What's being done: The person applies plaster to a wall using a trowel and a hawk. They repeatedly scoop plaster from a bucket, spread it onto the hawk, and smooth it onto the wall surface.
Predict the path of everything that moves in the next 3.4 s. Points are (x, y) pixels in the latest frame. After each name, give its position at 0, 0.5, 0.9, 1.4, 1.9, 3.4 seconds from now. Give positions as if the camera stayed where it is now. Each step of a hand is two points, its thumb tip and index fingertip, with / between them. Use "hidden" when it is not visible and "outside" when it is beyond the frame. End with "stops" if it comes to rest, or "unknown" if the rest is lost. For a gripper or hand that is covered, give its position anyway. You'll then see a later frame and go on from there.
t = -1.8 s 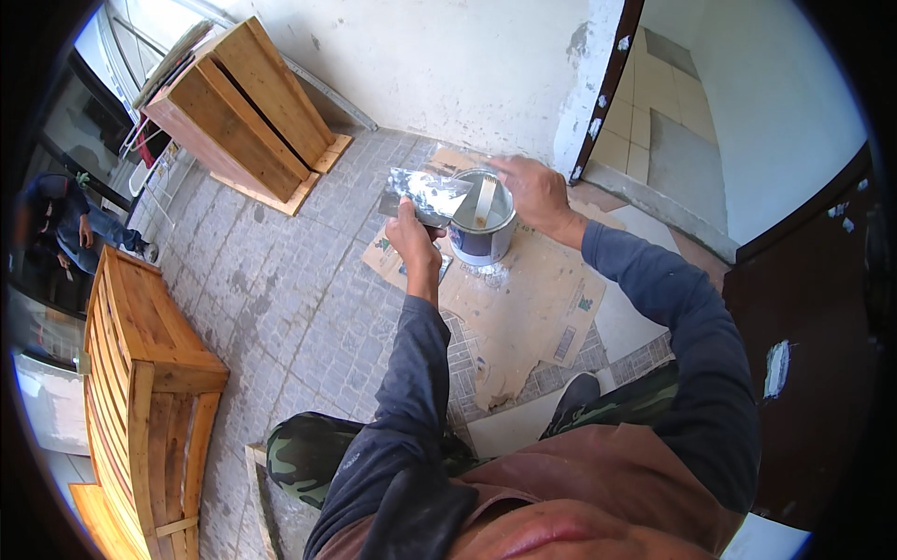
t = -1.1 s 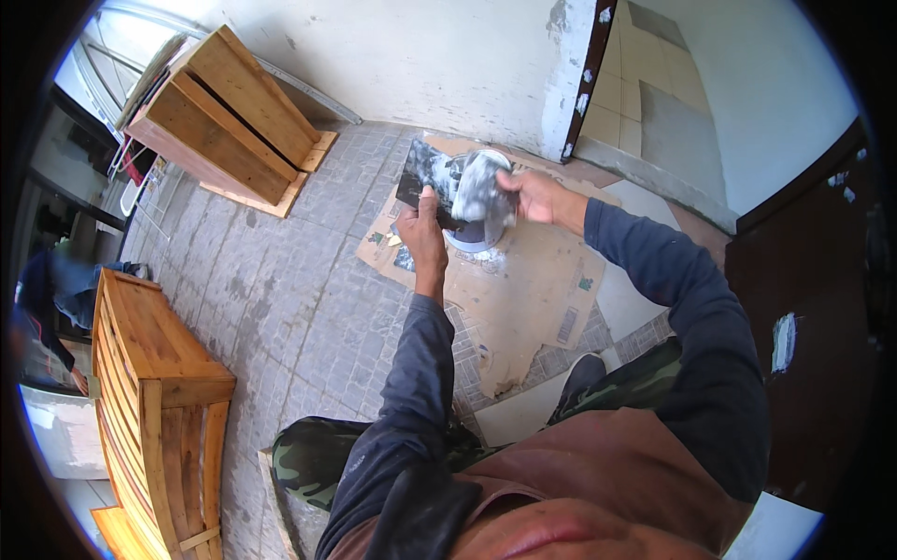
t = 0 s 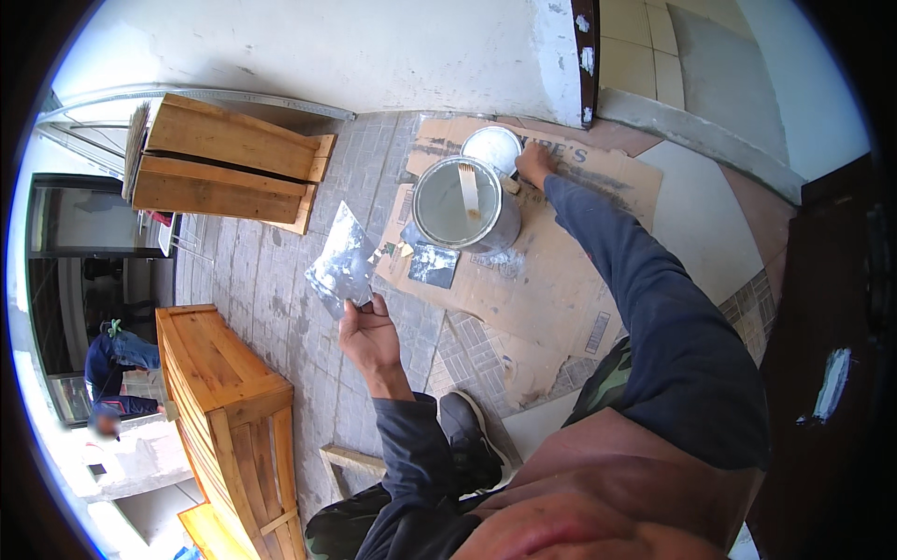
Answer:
wide plaster-smeared metal scraper: (342, 262) (359, 251) (393, 265) (393, 280) (388, 269) (405, 249)
round paint can lid: (491, 150) (490, 152) (488, 151) (509, 147) (465, 186) (458, 204)
left hand: (344, 305)/(346, 290) (360, 292)/(363, 282) (386, 304)/(391, 293) (381, 317)/(387, 306) (374, 307)/(382, 296) (379, 288)/(388, 278)
right hand: (521, 158)/(527, 154) (523, 154)/(526, 150) (519, 154)/(524, 147) (529, 139)/(531, 128) (488, 224)/(494, 223) (581, 105)/(585, 85)

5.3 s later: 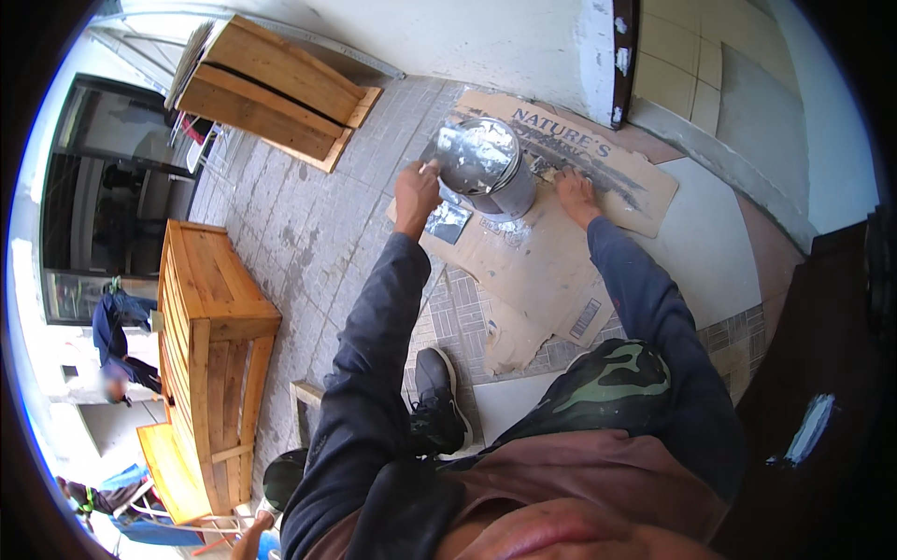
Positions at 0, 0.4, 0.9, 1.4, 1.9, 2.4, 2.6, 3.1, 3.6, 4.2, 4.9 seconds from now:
small plaster-covered brush: (551, 172) (569, 141) (506, 139) stops
long dark rectangular scraper blade: hidden hidden hidden (476, 151) (402, 140) (457, 110) (488, 185) (619, 189) (587, 210) (565, 198) (576, 205)
small narrow dark scraper: hidden hidden hidden (456, 148) (473, 163) (502, 190) (543, 222) (555, 244) (549, 238) stops
squarish dark blade with one smeared side: (448, 223) (448, 223) (448, 223) (448, 223) (448, 223) (448, 223) (448, 223) (448, 223) (433, 206) (401, 202) (465, 233)
left hand: (435, 161)/(436, 168) (424, 210)/(413, 209) (450, 217)/(425, 205) (475, 161)/(453, 159) (396, 148)/(402, 148) (485, 189)/(488, 185) (527, 216)/(534, 208) (532, 234)/(523, 217) (456, 215)/(445, 207) (394, 212)/(407, 214) (444, 218)/(442, 227)
right hand: (563, 184)/(561, 180) (567, 147)/(563, 137) (575, 223)/(572, 209) (768, 369)/(773, 356) (582, 177)/(583, 160) (483, 121)/(473, 110) (527, 187)/(501, 185) (602, 165)/(605, 162) (589, 176)/(565, 191) (553, 195)/(564, 190) (564, 197)/(574, 184)

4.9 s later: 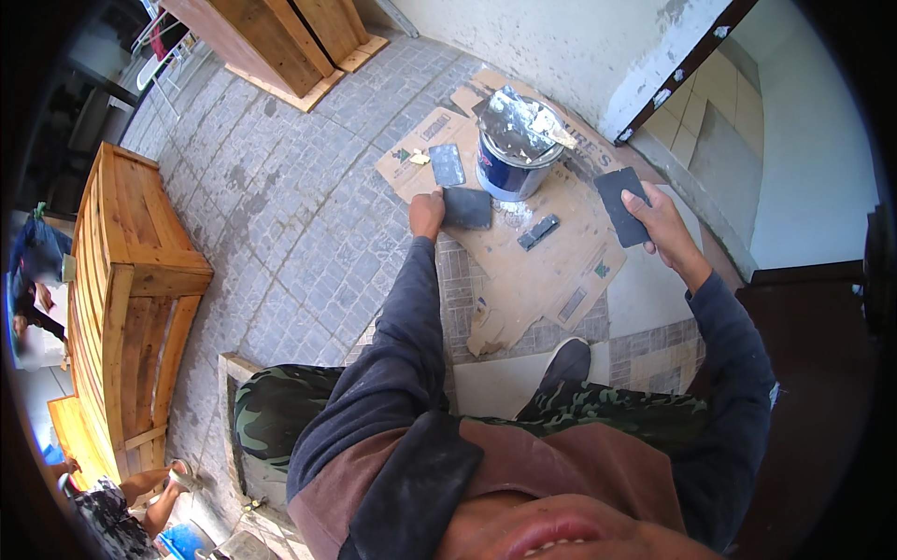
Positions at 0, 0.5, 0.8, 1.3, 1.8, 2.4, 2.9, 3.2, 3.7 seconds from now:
long dark rectangular scraper blade: (626, 206) (617, 209) (605, 207) (597, 178) (577, 202) (541, 240) stops
small dark rectangular scraper blade: (447, 164) (443, 161) (415, 155) (470, 145) (578, 206) hidden hidden hidden hidden
left hand: (437, 189)/(429, 198) (442, 165)/(430, 169) (426, 173)/(425, 169) (472, 160)/(486, 148) (580, 210)/(589, 204) (538, 229)/(550, 228) (558, 228)/(553, 220) (543, 219)/(538, 211) (545, 216)/(544, 209)
right hand: (626, 197)/(621, 187) (618, 219)/(617, 188) (609, 207)/(605, 180) (604, 188)/(601, 156) (591, 219)/(593, 206) (541, 227)/(542, 225) (564, 224)/(536, 218) (574, 229)/(546, 213) (569, 224)/(537, 217)

